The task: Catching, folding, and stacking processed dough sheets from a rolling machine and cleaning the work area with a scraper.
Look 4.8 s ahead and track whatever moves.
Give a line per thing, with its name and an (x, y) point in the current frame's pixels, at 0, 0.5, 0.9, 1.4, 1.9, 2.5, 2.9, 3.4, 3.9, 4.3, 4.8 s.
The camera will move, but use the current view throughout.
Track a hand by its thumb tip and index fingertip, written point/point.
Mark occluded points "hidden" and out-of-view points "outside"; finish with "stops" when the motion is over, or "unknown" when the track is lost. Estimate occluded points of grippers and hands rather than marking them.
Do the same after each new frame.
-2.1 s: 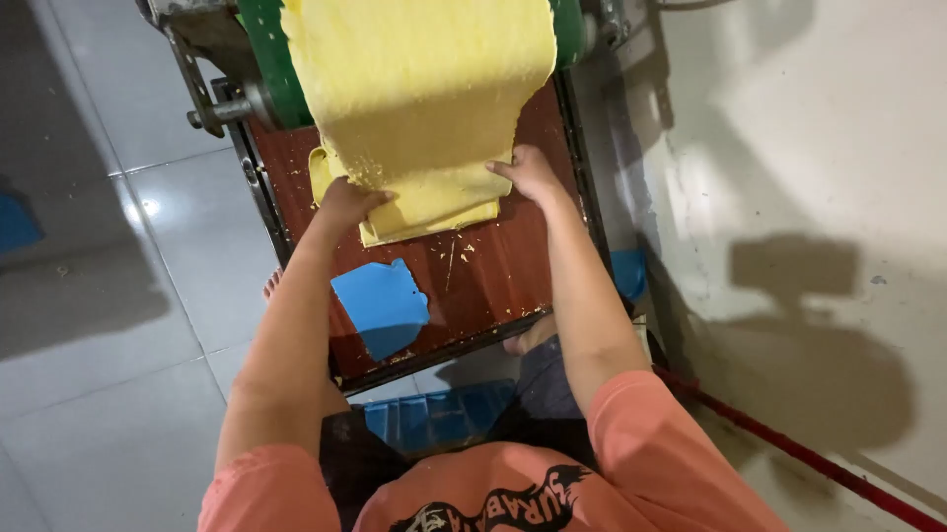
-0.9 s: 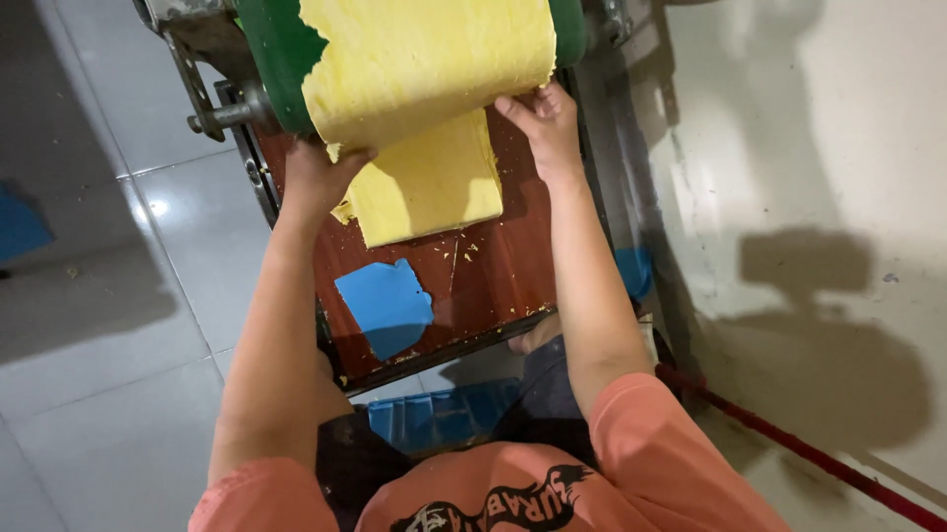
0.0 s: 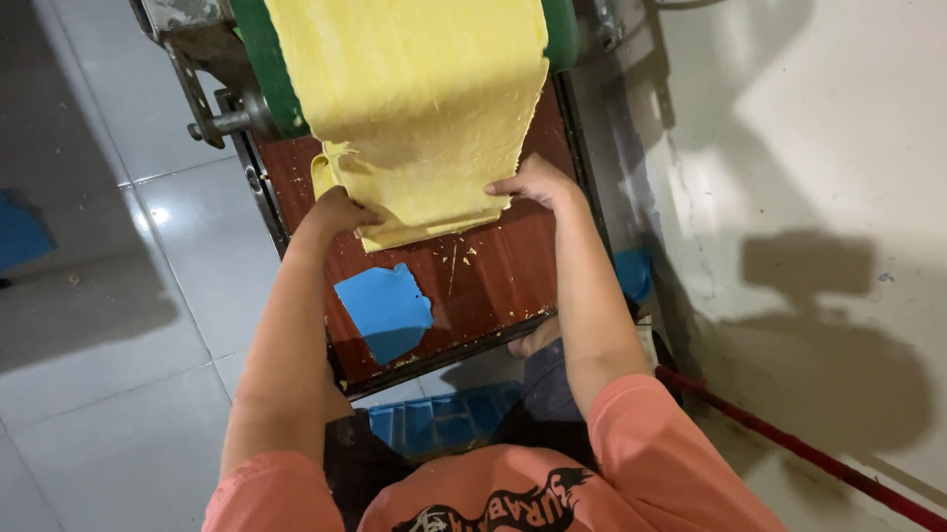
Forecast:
yellow dough sheet: (420, 130) (416, 131) (414, 130) (415, 128) (415, 128) (412, 132) (406, 131) (402, 132) (403, 128) (400, 127) (419, 176)
left hand: (385, 228)/(356, 216) (383, 238)/(361, 241) (390, 240)/(353, 239) (366, 189)/(310, 162) (378, 154)/(362, 144) (386, 191)/(363, 188) (397, 230)/(362, 230) (389, 227)/(349, 228) (367, 145)/(350, 124) (366, 155)/(356, 133) (373, 174)/(363, 184)
right hand: (474, 190)/(500, 187) (477, 195)/(495, 198) (473, 206)/(495, 214) (481, 150)/(494, 149) (485, 123)/(498, 119) (470, 180)/(498, 185) (486, 204)/(503, 202) (470, 215)/(502, 206) (486, 112)/(499, 111) (482, 126)/(489, 128) (475, 174)/(488, 177)

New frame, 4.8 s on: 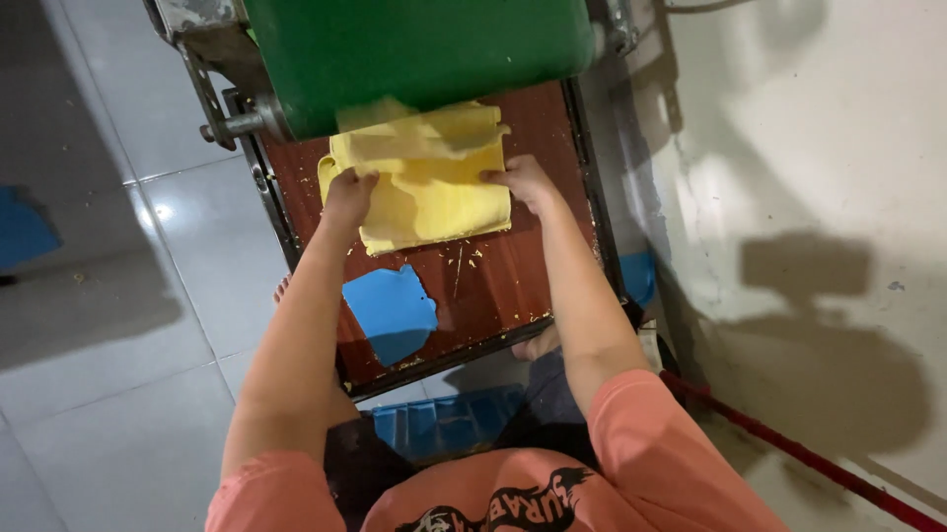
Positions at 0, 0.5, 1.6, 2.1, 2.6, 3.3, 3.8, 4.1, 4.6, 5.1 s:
yellow dough sheet: (425, 177) (415, 180) (426, 183) (424, 182) (436, 204) (434, 378) outside hidden hidden hidden
left hand: (379, 174)/(368, 184) (390, 198)/(324, 210) (379, 169)/(373, 186) (370, 186)/(359, 202) (380, 186)/(370, 204) (346, 396)/(360, 388) outside unknown
right hand: (481, 175)/(493, 179) (465, 183)/(494, 187) (462, 163)/(466, 167) (459, 162)/(468, 171) (468, 169)/(477, 169) (508, 362)/(539, 350) unknown

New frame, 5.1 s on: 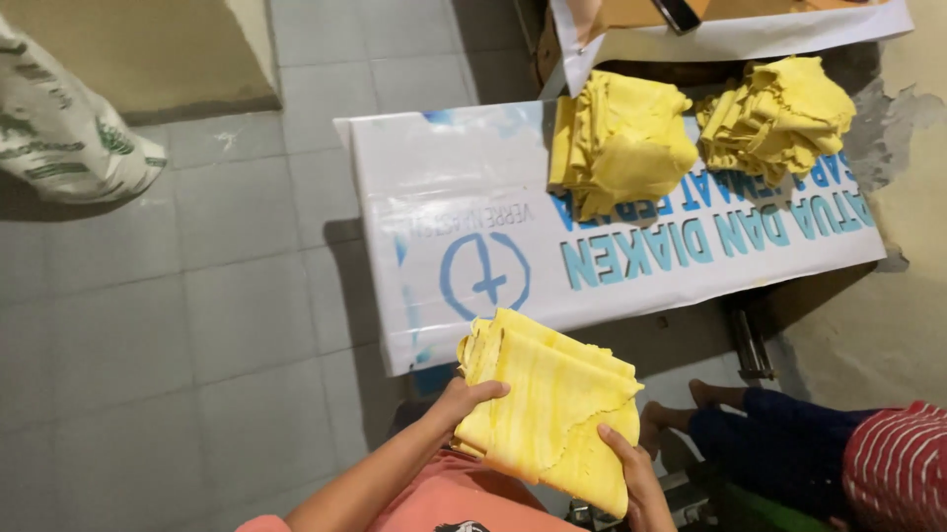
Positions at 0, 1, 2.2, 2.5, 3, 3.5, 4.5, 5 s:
yellow dough sheet: (547, 406) (688, 269) (689, 249) (612, 257) (513, 263) (515, 260) (498, 263) hidden
left hand: (506, 388)/(502, 379) (664, 261)/(645, 262) (678, 247)/(645, 267) (598, 265)/(573, 281) (497, 269)/(474, 281) (488, 280)/(450, 294) outside outside
right hand: (600, 425)/(587, 424) (737, 267)/(721, 274) (722, 242)/(722, 246) (648, 247)/(648, 247) (543, 259)/(549, 258) (502, 296)/(493, 259) (473, 306)/(460, 260) (271, 416)/(236, 381)

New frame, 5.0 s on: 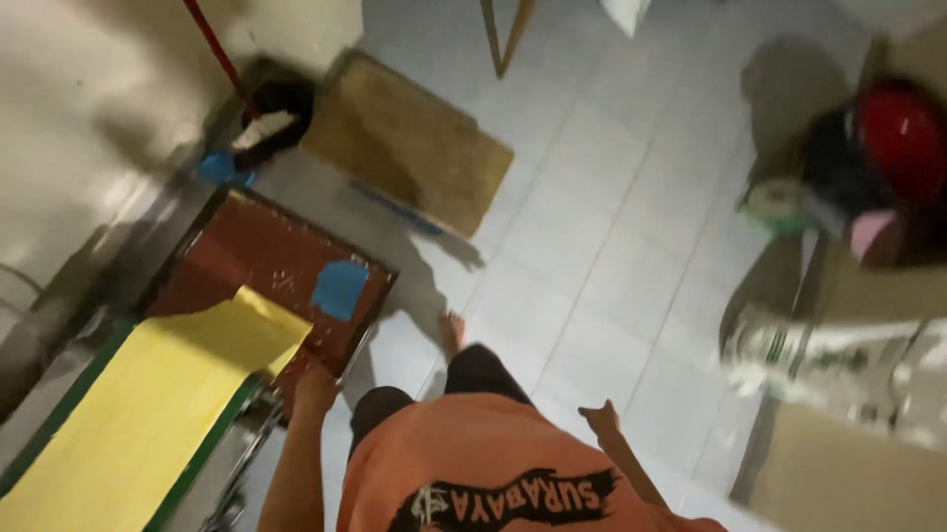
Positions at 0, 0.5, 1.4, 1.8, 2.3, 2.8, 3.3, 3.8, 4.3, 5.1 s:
yellow dough sheet: (148, 421) (148, 421) (148, 421) (148, 421) (148, 421) (148, 421) (148, 421) (148, 421) (205, 345) (214, 344)
left hand: (343, 381)/(330, 379) (359, 380)/(350, 387) (356, 257)/(351, 266) (371, 188)/(372, 196) (360, 164)/(365, 166) (365, 175)/(370, 184) (341, 226)/(344, 234) (287, 318)/(283, 335) (245, 343)/(253, 348) (260, 359)/(260, 363)
right hand: (573, 406)/(609, 397) (526, 185)/(539, 175) (326, 148)/(319, 151) (303, 172)/(269, 181) (256, 200)/(243, 204) (249, 191)/(236, 192) (248, 192)/(234, 197) (193, 275)/(171, 284) (187, 315)/(176, 310) (183, 315)/(172, 307)

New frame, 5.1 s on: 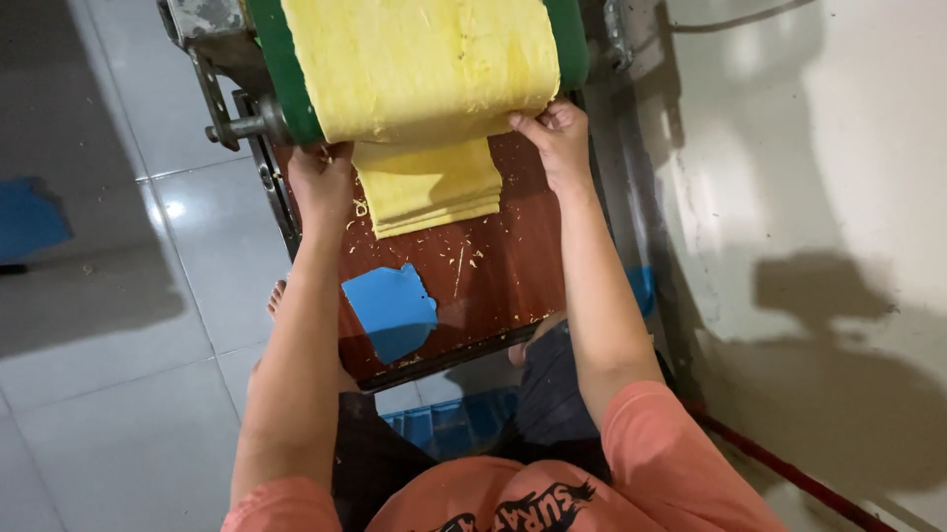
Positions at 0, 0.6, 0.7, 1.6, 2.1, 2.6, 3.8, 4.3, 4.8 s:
yellow dough sheet: (426, 111) (429, 115) (429, 115) (432, 114) (430, 119) (434, 120) (428, 175) (429, 181) (427, 193)
left hand: (345, 142)/(340, 137) (386, 164)/(373, 178) (389, 170)/(373, 188) (361, 146)/(345, 136) (369, 140)/(348, 121) (378, 152)/(374, 154) (379, 216)/(375, 223) (379, 215)/(373, 210) (377, 182)/(362, 195)
right hand: (500, 117)/(523, 115) (500, 138)/(509, 134) (495, 142)/(503, 137) (502, 116)/(506, 112) (502, 119)/(515, 100) (511, 121)/(512, 111) (494, 184)/(494, 176) (491, 183)/(490, 175) (463, 156)/(477, 155)

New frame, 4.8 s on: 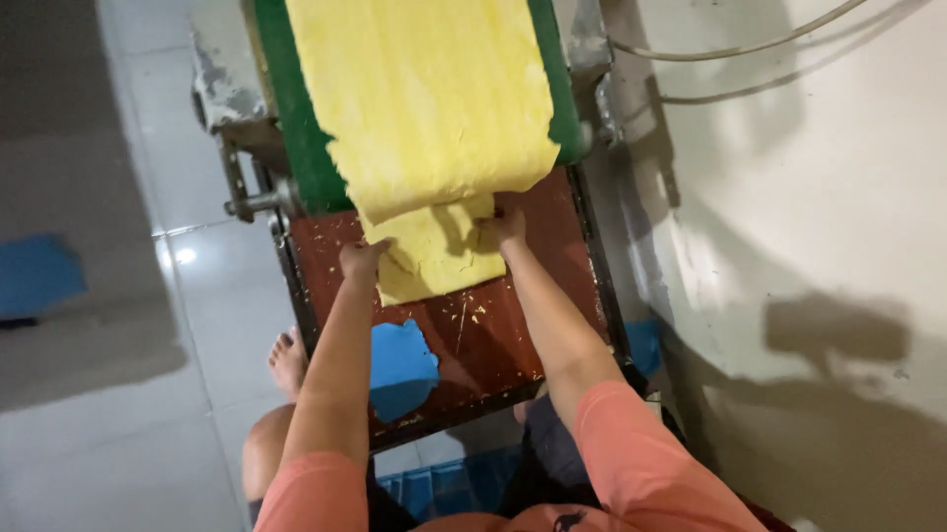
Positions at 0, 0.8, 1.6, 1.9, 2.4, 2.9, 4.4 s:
yellow dough sheet: (436, 254) (449, 240) (455, 254) stops
yellow dough sheet: (429, 100) (429, 100) (444, 131) (442, 137) (441, 154) (437, 157) (447, 178)
left hand: (389, 241)/(374, 253) (436, 237)/(411, 233) (395, 218)/(369, 180) (410, 254)/(399, 239) (405, 267)/(390, 278) (412, 273)/(411, 288) (411, 240)/(400, 231)
right hand: (472, 218)/(485, 216) (465, 241)/(465, 231) (489, 199)/(502, 183) (472, 223)/(491, 211) (478, 226)/(506, 211) (491, 216)/(499, 221) (465, 208)/(496, 190)

